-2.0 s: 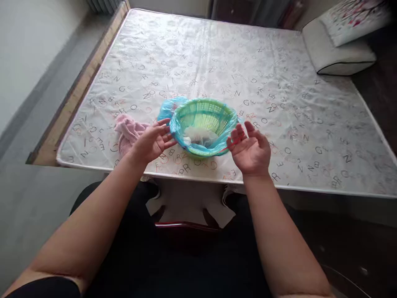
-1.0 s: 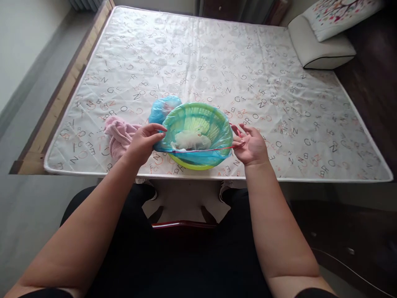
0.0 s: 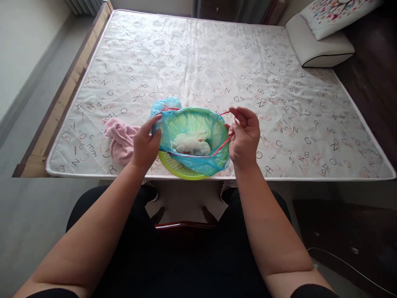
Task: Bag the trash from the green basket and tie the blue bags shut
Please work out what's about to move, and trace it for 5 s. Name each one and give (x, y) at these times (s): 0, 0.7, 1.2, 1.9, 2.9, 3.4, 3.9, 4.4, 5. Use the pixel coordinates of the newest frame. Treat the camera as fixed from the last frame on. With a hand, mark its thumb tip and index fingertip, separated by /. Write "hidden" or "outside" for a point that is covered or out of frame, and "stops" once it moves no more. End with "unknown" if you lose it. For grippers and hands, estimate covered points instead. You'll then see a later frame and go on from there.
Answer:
blue trash bag with red drawstring: (193, 142) (197, 145) (195, 147) (190, 141) (201, 118) (202, 121) (206, 120) (208, 117) (198, 129)
left hand: (161, 131)/(162, 118) (166, 131)/(168, 129) (172, 137)/(176, 137) (167, 132)/(165, 135) (94, 57)/(110, 54) (145, 81)/(90, 41) (149, 77)/(134, 48) (193, 104)/(175, 72) (159, 84)/(149, 69)
right hand: (231, 122)/(239, 108) (241, 120)/(251, 118) (213, 133)/(220, 131) (208, 136)/(211, 131) (286, 93)/(291, 79) (289, 92)/(301, 79) (281, 94)/(303, 72) (192, 126)/(196, 110) (203, 130)/(201, 130)

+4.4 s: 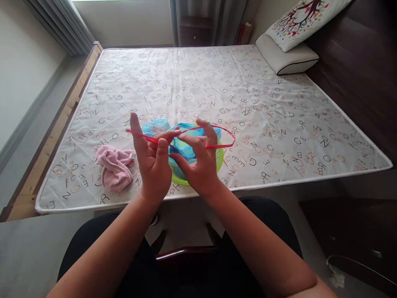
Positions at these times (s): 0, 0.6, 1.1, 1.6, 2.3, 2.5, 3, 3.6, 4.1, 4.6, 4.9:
blue trash bag with red drawstring: (186, 142) (182, 152) (186, 156) (189, 157) (194, 160) (194, 165) (190, 170) (192, 164) (191, 166) (189, 168) (188, 169)
left hand: (167, 136)/(147, 110) (134, 121)/(125, 108) (138, 127)/(135, 119) unknown
right hand: (174, 151)/(175, 136) (189, 150)/(187, 150) (237, 115)/(236, 110) (205, 139)/(204, 134) (196, 142)/(198, 144) (195, 149)/(191, 137) (188, 153)/(180, 151) (196, 142)/(192, 140) (182, 157)/(189, 155) (182, 152)/(186, 147) (187, 152)/(182, 147)

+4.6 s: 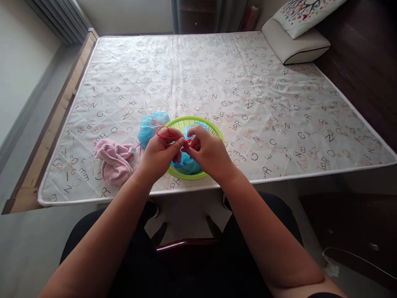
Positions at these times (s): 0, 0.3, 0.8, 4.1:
blue trash bag with red drawstring: (188, 161) (187, 163) (190, 161) (185, 150)
left hand: (189, 141)/(181, 140) (192, 145)/(185, 145) (190, 144)/(187, 143) (152, 177)/(150, 162)
right hand: (181, 145)/(186, 140) (186, 146)/(182, 139) (191, 144)/(187, 133) (226, 123)/(233, 121)

